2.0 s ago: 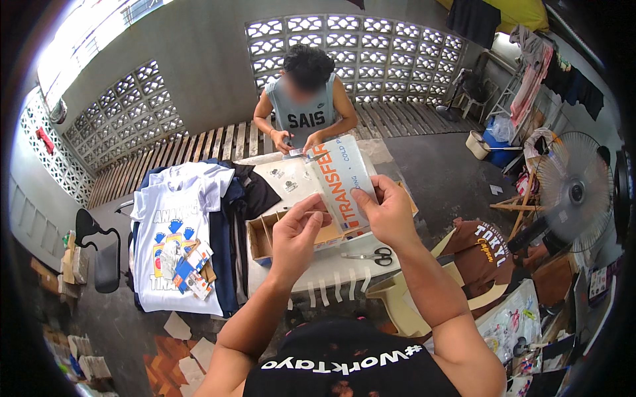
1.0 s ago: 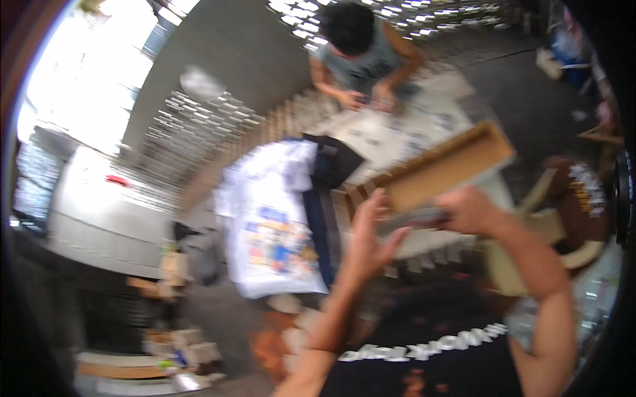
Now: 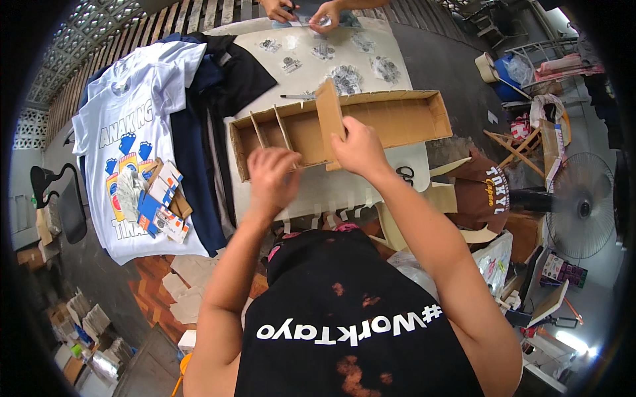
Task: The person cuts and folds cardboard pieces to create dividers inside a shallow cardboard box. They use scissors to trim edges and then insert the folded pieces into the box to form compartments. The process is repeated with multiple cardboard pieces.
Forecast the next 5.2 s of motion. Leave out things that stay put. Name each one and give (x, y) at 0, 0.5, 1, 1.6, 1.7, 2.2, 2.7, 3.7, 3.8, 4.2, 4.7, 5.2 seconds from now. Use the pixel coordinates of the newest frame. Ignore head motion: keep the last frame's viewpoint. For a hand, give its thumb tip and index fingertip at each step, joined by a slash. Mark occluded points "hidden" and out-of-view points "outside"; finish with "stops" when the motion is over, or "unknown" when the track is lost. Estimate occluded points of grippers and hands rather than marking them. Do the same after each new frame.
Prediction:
cardboard divider with orange lettering: (331, 121) (311, 115) (306, 120) (305, 131) (305, 132) (298, 139) (292, 144) (297, 145) stops
left hand: (295, 169)/(297, 157) (288, 101)/(292, 91) (307, 115)/(312, 127) (304, 116)/(313, 132) (305, 118)/(314, 132) (300, 123)/(310, 133) (295, 133)/(294, 135) (310, 155)/(303, 165) (311, 157)/(303, 166) (309, 154)/(302, 157) (306, 150)/(301, 153) (309, 159)/(304, 176)
right hand: (334, 134)/(341, 131) (320, 137)/(326, 132) (311, 146)/(319, 139) (309, 128)/(304, 135) (308, 130)/(304, 137) (305, 139)/(301, 138) (304, 147)/(298, 139) (308, 150)/(302, 144) stops

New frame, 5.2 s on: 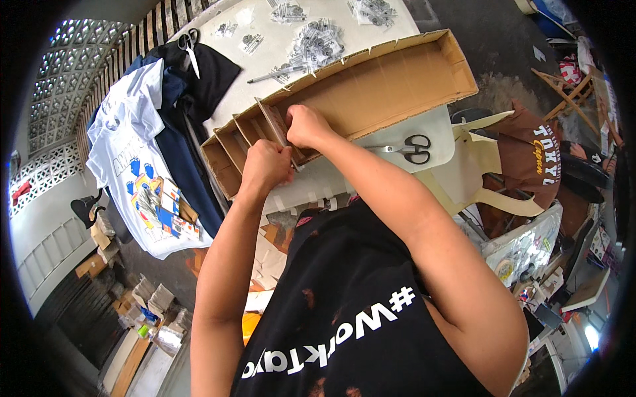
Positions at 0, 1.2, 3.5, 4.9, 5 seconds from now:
cardboard divider with orange lettering: (277, 131) (276, 131) (301, 103) (283, 134) (282, 134)
left hand: (288, 147)/(287, 167) (283, 142)/(277, 153) (252, 140)/(227, 122) (295, 155)/(290, 159) (294, 155)/(291, 158)
right hand: (295, 130)/(292, 123) (295, 130)/(293, 127) (284, 115)/(308, 104) (291, 112)/(298, 107) (293, 110)/(298, 107)

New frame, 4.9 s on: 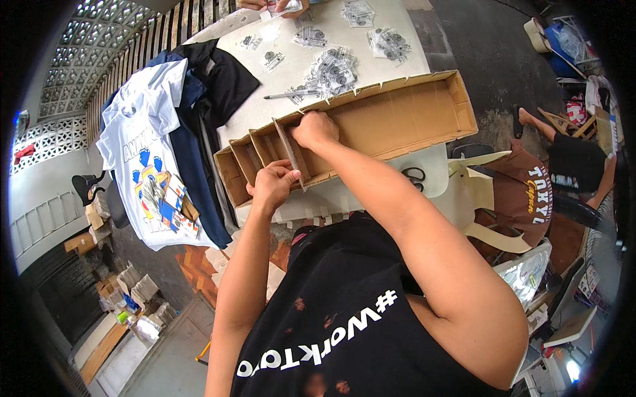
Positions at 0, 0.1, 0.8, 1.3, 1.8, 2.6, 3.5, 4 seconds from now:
cardboard divider with orange lettering: (289, 151) (288, 151) (289, 152) (290, 151) (286, 151) (289, 151) (271, 142) (271, 142)
blue and white cardboard piece: (174, 196) (174, 196) (174, 196) (174, 196) (174, 196) (174, 196) (168, 202) (168, 215)
left hand: (298, 173)/(293, 175) (297, 173)/(294, 175) (297, 172)/(293, 175) (298, 171)/(293, 175) (296, 170)/(292, 175) (296, 170)/(292, 175) (181, 205)/(174, 208) (190, 222)/(165, 222)
right hand: (299, 132)/(307, 128) (302, 130)/(306, 128) (318, 167)/(320, 171) (317, 165)/(319, 170) (312, 153)/(312, 157) (319, 166)/(320, 164) (333, 168)/(326, 147) (327, 210)/(324, 198)

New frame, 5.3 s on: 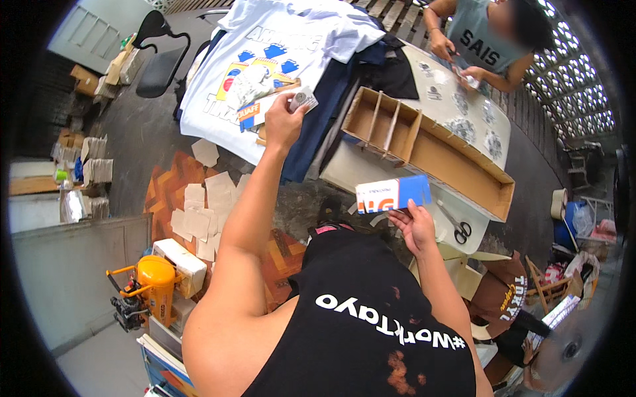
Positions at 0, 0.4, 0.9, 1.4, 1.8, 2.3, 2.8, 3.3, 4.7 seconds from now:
blue and white cardboard piece: (394, 195) (397, 208) (390, 311) (338, 340) (364, 339) (326, 336) (343, 343) (411, 321) (362, 204)
small clear printed label: (303, 100) (340, 135) (391, 222) (413, 326) (419, 339) (427, 358) hidden hidden hidden
left hand: (306, 104)/(296, 95) (341, 140)/(339, 138) (391, 217)/(395, 216) (417, 322)/(419, 321) (426, 337)/(427, 334) (429, 357)/(428, 354) (422, 353)/(419, 347) (290, 195)/(290, 194) (349, 199)/(351, 198)
right hand: (412, 200)/(402, 203) (414, 216)/(406, 217) (387, 315)/(381, 315) (340, 334)/(335, 334) (359, 338)/(355, 336) (322, 337)/(317, 334) (338, 341)/(334, 340) (415, 314)/(417, 314) (395, 248)/(391, 247)

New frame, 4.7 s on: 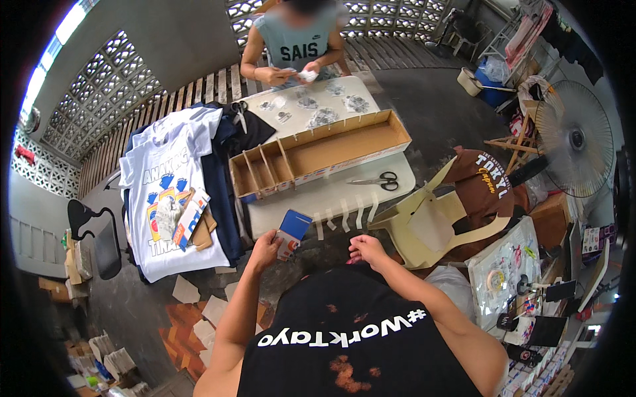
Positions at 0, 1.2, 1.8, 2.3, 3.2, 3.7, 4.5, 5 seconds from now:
blue and white cardboard piece: (291, 233) (284, 235) (298, 221) (298, 227) (159, 199) (157, 193) (116, 261) (116, 246)
long empty cardboard box: (481, 92) (481, 92) (481, 92) (481, 92) (138, 195) (132, 194) (101, 261) (100, 248)
left hand: (282, 238)/(285, 237) (264, 239)/(266, 239) (132, 238)/(131, 237) (143, 278)/(150, 278) (118, 210)/(136, 201) (122, 201)/(138, 198) (110, 283)/(115, 270) (117, 257)/(121, 261)
right hand: (352, 240)/(350, 243) (296, 222)/(292, 231) (307, 210)/(305, 212) (305, 209)/(301, 211) (153, 180)/(149, 184) (152, 176)/(151, 179) (109, 254)/(112, 253) (110, 240)/(110, 238)

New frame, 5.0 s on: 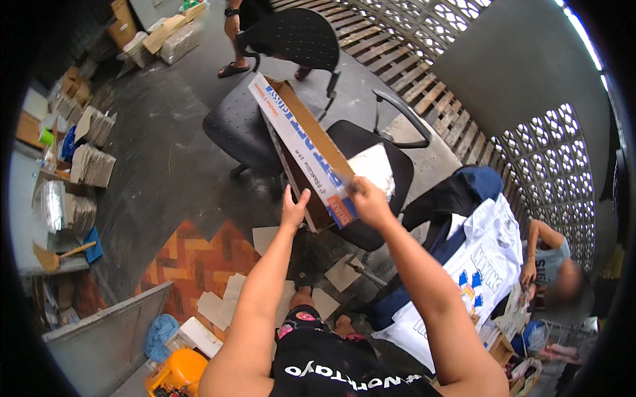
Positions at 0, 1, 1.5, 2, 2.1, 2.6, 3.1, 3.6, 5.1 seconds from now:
blue and white cardboard piece: (345, 205) outside (454, 379) (481, 350) (484, 352) (489, 359) stops
long empty cardboard box: (303, 151) (333, 179) stops
strip of masking tape: hidden (464, 382) (464, 382) (464, 382) (460, 382) (473, 388) (475, 390) (476, 393) (488, 367)
left hand: (307, 192)/(289, 184) (355, 344)/(350, 338) (456, 378)/(454, 376) (487, 346)/(491, 342) (490, 348)/(495, 343) (464, 390)/(466, 386) (467, 383)/(462, 383) (465, 391)/(466, 389) (475, 358)/(475, 356)
right hand: (353, 193)/(350, 185) outside outside/(445, 393) (449, 386)/(447, 385) (451, 383)/(450, 381) (465, 388)/(462, 388) (468, 391)/(466, 389) (462, 391)/(467, 383) (484, 366)/(481, 368)

